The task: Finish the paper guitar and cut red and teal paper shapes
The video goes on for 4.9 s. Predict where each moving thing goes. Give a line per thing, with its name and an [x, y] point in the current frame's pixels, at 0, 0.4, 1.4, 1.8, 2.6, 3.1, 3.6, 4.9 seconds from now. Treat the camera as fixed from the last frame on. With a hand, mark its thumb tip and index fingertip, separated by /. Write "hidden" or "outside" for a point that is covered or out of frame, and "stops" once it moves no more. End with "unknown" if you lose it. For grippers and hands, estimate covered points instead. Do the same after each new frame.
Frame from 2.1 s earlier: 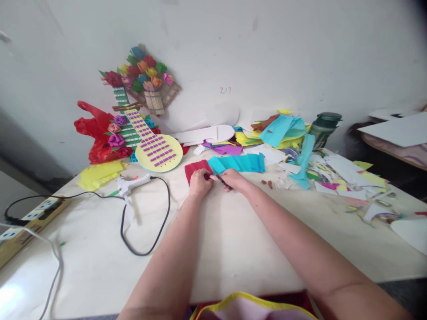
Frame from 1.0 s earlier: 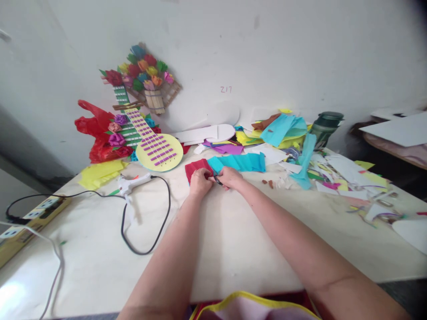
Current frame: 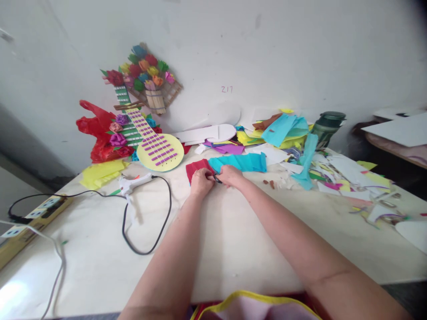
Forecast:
black-handled scissors: [217, 179] [221, 178] [225, 175] [227, 174] stops
red paper rectangle: [197, 169] [198, 169] [205, 172] stops
left hand: [209, 178]/[212, 175] [211, 178]/[212, 175] [208, 167]/[199, 162] [209, 168]/[200, 164] [206, 165]/[200, 164] [207, 163]/[201, 162] [206, 161]/[205, 160] [203, 161]/[202, 160]
right hand: [209, 178]/[220, 181] [209, 176]/[220, 180] [212, 171]/[223, 174] [214, 170]/[224, 174] [214, 170]/[224, 174] [217, 169]/[225, 174] [220, 167]/[227, 175] [223, 168]/[224, 176]

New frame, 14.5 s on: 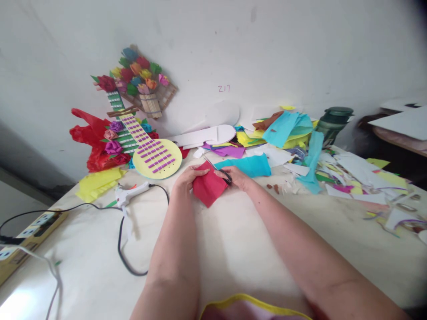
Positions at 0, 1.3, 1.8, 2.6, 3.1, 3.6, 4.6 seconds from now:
black-handled scissors: [225, 176] [235, 169] [233, 166] [232, 168] [232, 170] [231, 175] [232, 181]
red paper rectangle: [209, 184] [202, 168] [200, 167] [196, 166] [196, 167] [201, 165] [209, 167]
left hand: [209, 171]/[210, 169] [196, 160]/[194, 157] [195, 160]/[192, 158] [184, 160]/[186, 164] [180, 159]/[182, 160] [187, 154]/[187, 157] [197, 157]/[198, 159]
right hand: [215, 174]/[221, 178] [228, 172]/[234, 173] [228, 168]/[232, 167] [228, 170]/[233, 168] [232, 173]/[235, 170] [236, 178]/[236, 172] [223, 163]/[226, 169]

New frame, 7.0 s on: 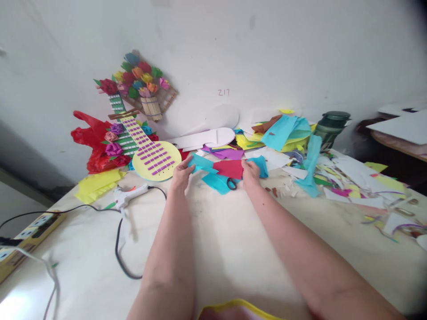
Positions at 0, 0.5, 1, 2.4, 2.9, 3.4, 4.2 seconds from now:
red paper rectangle: hidden [226, 171] [227, 171] [218, 170] [216, 167] [217, 169] [202, 164]
small teal paper rectangle: [202, 164] [190, 156] [197, 165] [192, 166] stops
left hand: [197, 166]/[193, 156] [190, 163]/[183, 153] [195, 168]/[187, 163] [211, 165]/[203, 153] [206, 167]/[198, 156] [209, 172]/[208, 168] [191, 169]/[192, 165]

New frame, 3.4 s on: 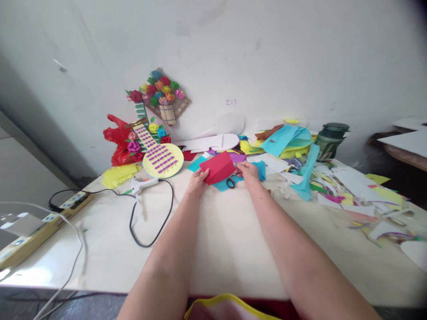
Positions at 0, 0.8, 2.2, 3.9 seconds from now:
black-handled scissors: [231, 180] [231, 178] [233, 196] [275, 192]
red paper rectangle: [218, 168] [205, 163] [222, 179] [223, 178]
left hand: [211, 170]/[211, 167] [196, 166]/[197, 163] [209, 172]/[210, 170] [210, 172]/[211, 169]
right hand: [236, 163]/[237, 165] [232, 171]/[232, 171] [222, 182]/[225, 172] [231, 167]/[231, 171]

